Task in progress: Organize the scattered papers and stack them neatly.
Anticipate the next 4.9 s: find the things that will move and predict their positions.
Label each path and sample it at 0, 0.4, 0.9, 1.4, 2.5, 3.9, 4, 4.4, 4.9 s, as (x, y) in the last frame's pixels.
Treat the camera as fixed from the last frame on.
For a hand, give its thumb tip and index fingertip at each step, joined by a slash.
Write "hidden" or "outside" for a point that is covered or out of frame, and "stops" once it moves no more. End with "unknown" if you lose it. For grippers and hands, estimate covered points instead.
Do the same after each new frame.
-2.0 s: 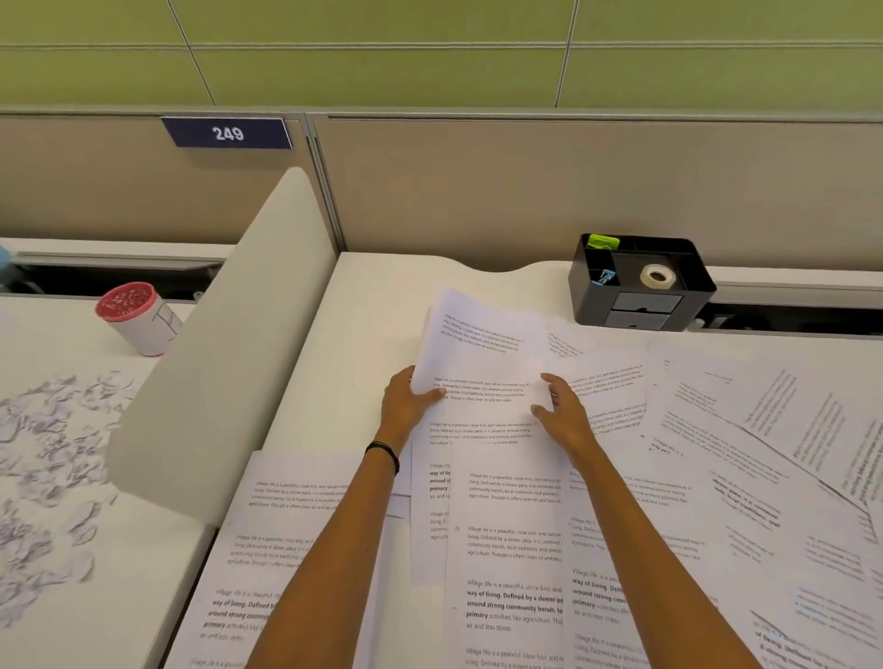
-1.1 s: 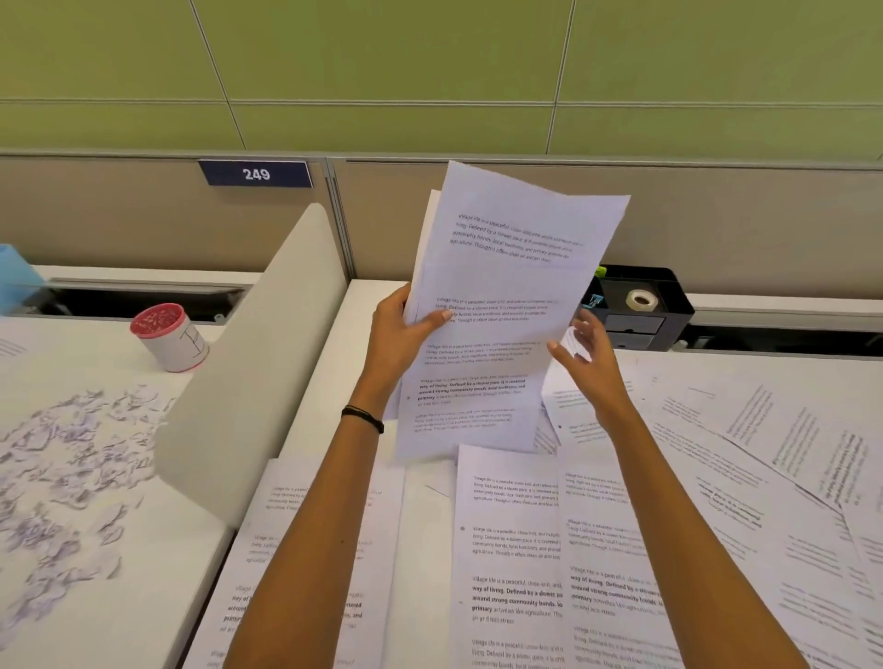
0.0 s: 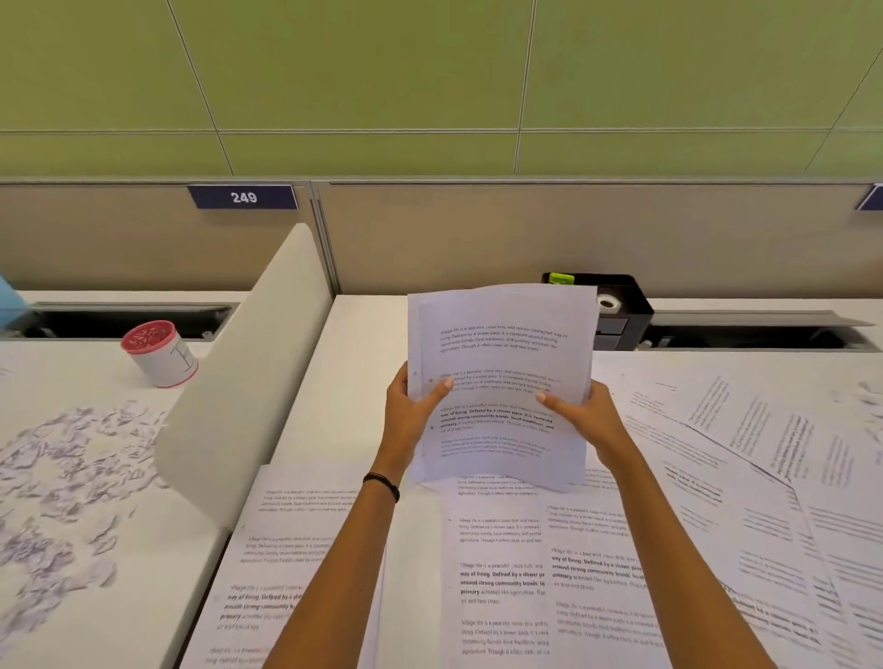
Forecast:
bunch of printed white sheets: (501, 386) (504, 372) (508, 396) (514, 398) (515, 395) (513, 381) (498, 383) (476, 387) (488, 381)
left hand: (453, 380)/(440, 360) (455, 371)/(441, 354) (473, 373)/(463, 358) (472, 394)/(462, 372) (463, 368)/(448, 348) (445, 325)/(443, 305) (460, 338)/(461, 320) (416, 340)/(419, 343) (393, 375)/(393, 368)
right hand: (535, 394)/(545, 376) (537, 381)/(546, 365) (528, 387)/(539, 369) (541, 402)/(557, 375) (552, 387)/(564, 368) (550, 378)/(556, 361) (535, 377)/(539, 360) (554, 390)/(559, 379) (562, 400)/(568, 394)

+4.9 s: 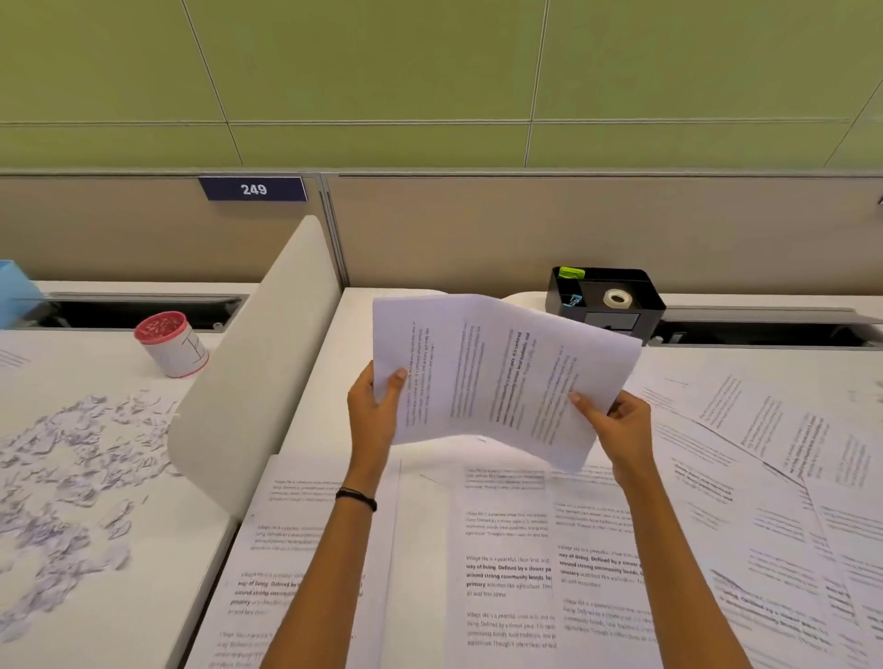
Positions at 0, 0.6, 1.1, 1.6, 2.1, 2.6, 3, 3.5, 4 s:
bunch of printed white sheets: (497, 375) (494, 404) (473, 444) (449, 505) (437, 512) (381, 540) (318, 579) stops
left hand: (401, 367)/(402, 361) (414, 402)/(407, 393) (395, 369)/(392, 371) (415, 398)/(403, 406) (349, 399)/(351, 390) (294, 495)/(271, 470) (240, 539)/(243, 541) (226, 534)/(234, 541) (403, 484)/(390, 463)
right hand: (572, 395)/(578, 389) (553, 406)/(561, 396) (596, 394)/(579, 391) (510, 441)/(501, 423) (481, 447)/(474, 433) (445, 495)/(449, 482) (385, 536)/(383, 520) (408, 525)/(414, 493) (613, 500)/(609, 475)

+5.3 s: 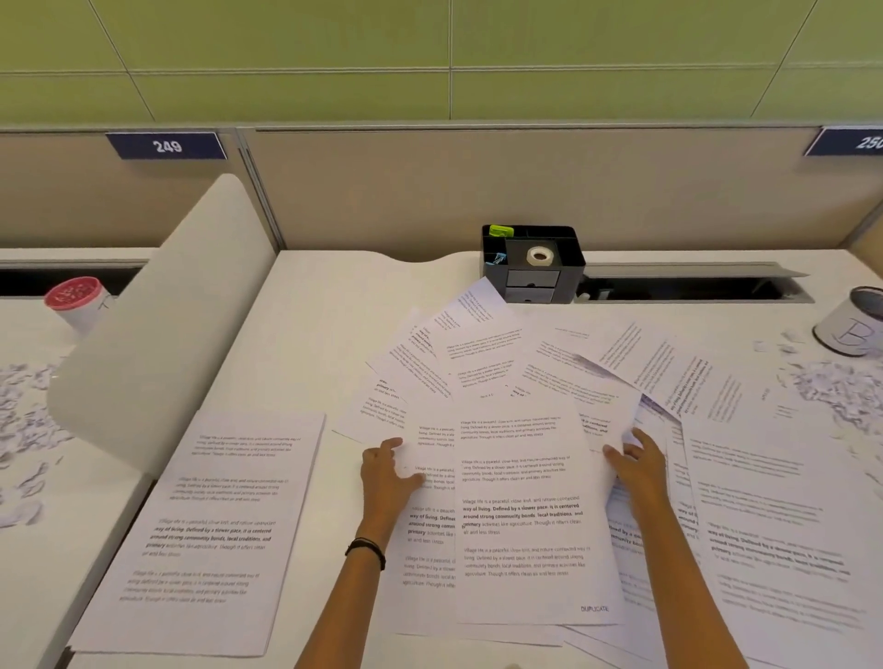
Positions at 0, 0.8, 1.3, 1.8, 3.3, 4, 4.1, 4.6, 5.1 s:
bunch of printed white sheets: (521, 505) (520, 521) (495, 521) (481, 520) (387, 462) (465, 365) (458, 402) (464, 378) (470, 389)
left hand: (425, 476)/(403, 441) (419, 475)/(402, 460) (434, 484)/(412, 457) (450, 491)/(414, 452) (343, 431)/(336, 394) (415, 395)/(397, 369) (415, 392)/(400, 364) (420, 365)/(403, 344) (433, 393)/(416, 367)
right hand: (605, 451)/(631, 431) (591, 483)/(600, 474) (562, 500)/(574, 476) (526, 513)/(533, 476) (484, 414)/(469, 405) (528, 368)/(544, 347) (523, 381)/(537, 356) (521, 374)/(530, 360) (513, 393)/(529, 373)

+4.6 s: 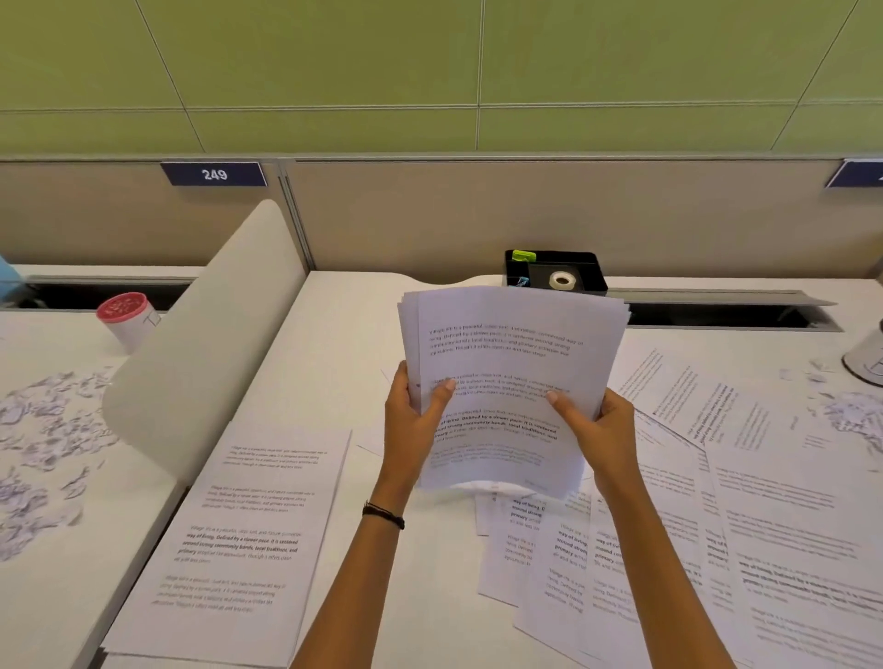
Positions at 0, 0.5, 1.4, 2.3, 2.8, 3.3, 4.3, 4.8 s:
bunch of printed white sheets: (506, 390) (507, 406) (502, 405) (504, 403) (459, 405) (322, 506) (249, 534) (246, 532)
left hand: (451, 381)/(435, 361) (461, 410)/(445, 384) (451, 414)/(432, 384) (440, 408)/(432, 387) (373, 398)/(386, 401) (257, 461)/(255, 459) (180, 498)/(175, 499) (218, 494)/(223, 479)
right hand: (548, 393)/(557, 380) (540, 412)/(556, 392) (531, 415)/(548, 387) (529, 416)/(546, 395) (497, 405)/(503, 392) (371, 467)/(377, 448) (323, 513)/(328, 477) (382, 483)/(372, 471)

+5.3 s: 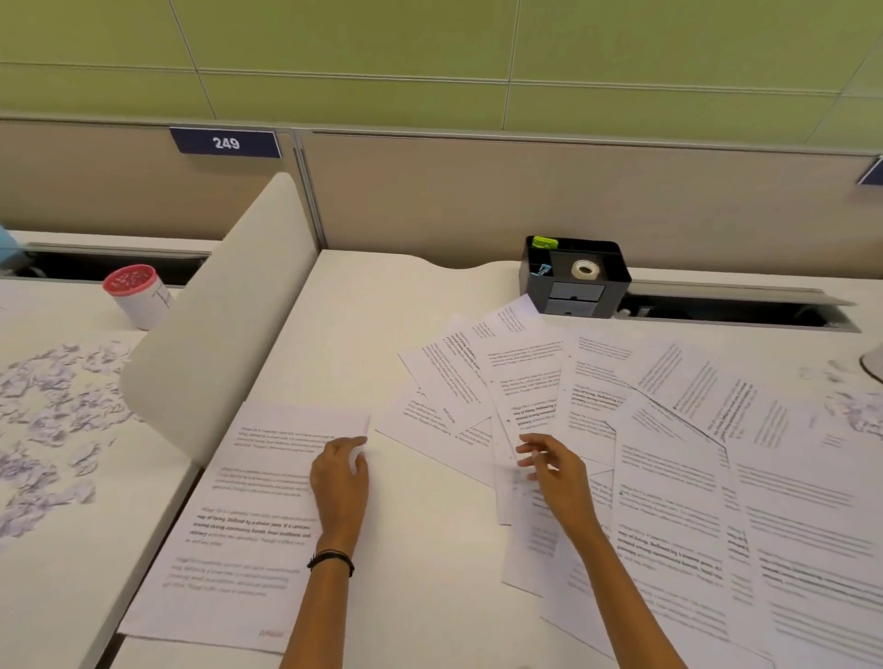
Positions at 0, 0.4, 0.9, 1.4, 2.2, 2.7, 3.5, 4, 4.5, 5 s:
bunch of printed white sheets: (566, 421) (566, 421) (566, 421) (564, 438) (573, 427) (572, 426) (553, 447) (519, 478) (557, 496) (554, 498)
left hand: (360, 456)/(367, 440) (483, 449)/(489, 432) (520, 445)/(507, 424) (525, 438)/(517, 423) (562, 438)/(523, 412) (560, 441)/(520, 409) (501, 475)/(469, 434) (472, 523)/(474, 476) (493, 449)/(478, 430) (511, 452)/(495, 434)
right hand: (538, 451)/(524, 439) (615, 466)/(611, 448) (610, 490)/(604, 470) (611, 490)/(605, 469) (612, 490)/(606, 470) (597, 530)/(606, 485) (632, 469)/(631, 447) (561, 440)/(566, 425) (619, 455)/(623, 436) (608, 471)/(618, 459)

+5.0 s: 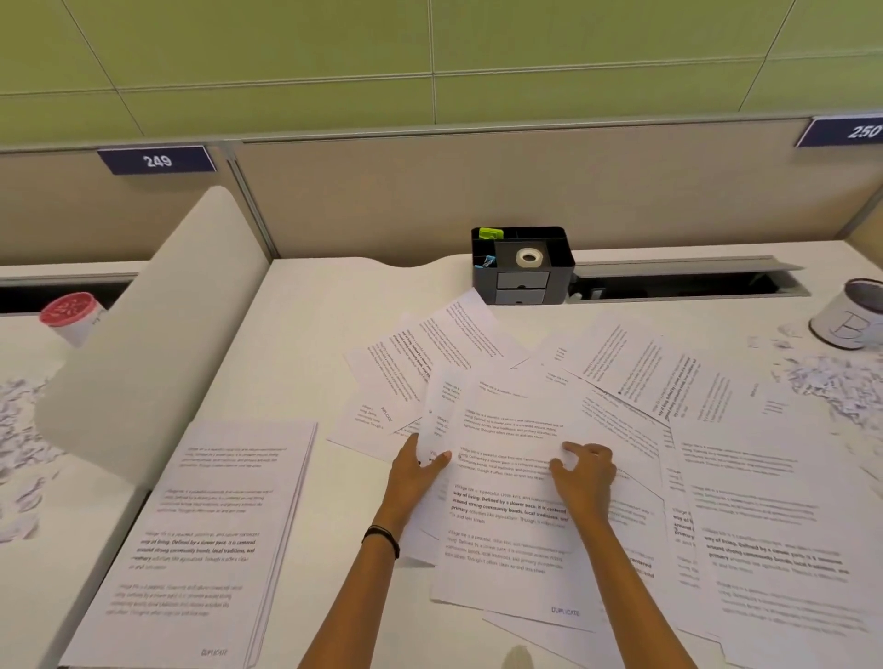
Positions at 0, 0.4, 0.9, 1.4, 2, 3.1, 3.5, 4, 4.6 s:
bunch of printed white sheets: (504, 490) (499, 498) (478, 450) (487, 352) (497, 387) (472, 384) (380, 433) (273, 510) (205, 534)
left hand: (452, 449)/(438, 432) (454, 470)/(440, 438) (435, 424)/(420, 395) (420, 386)/(409, 364) (451, 390)/(434, 369) (414, 408)/(407, 389) (318, 426)/(313, 415) (210, 490)/(199, 481) (140, 507)/(130, 503)
right hand: (553, 459)/(565, 445) (553, 461)/(552, 441) (542, 433)/(557, 418) (546, 390)/(556, 365) (543, 387)/(551, 368) (523, 409)/(524, 393) (433, 435)/(432, 418) (328, 496)/(325, 476) (274, 527)/(278, 491)

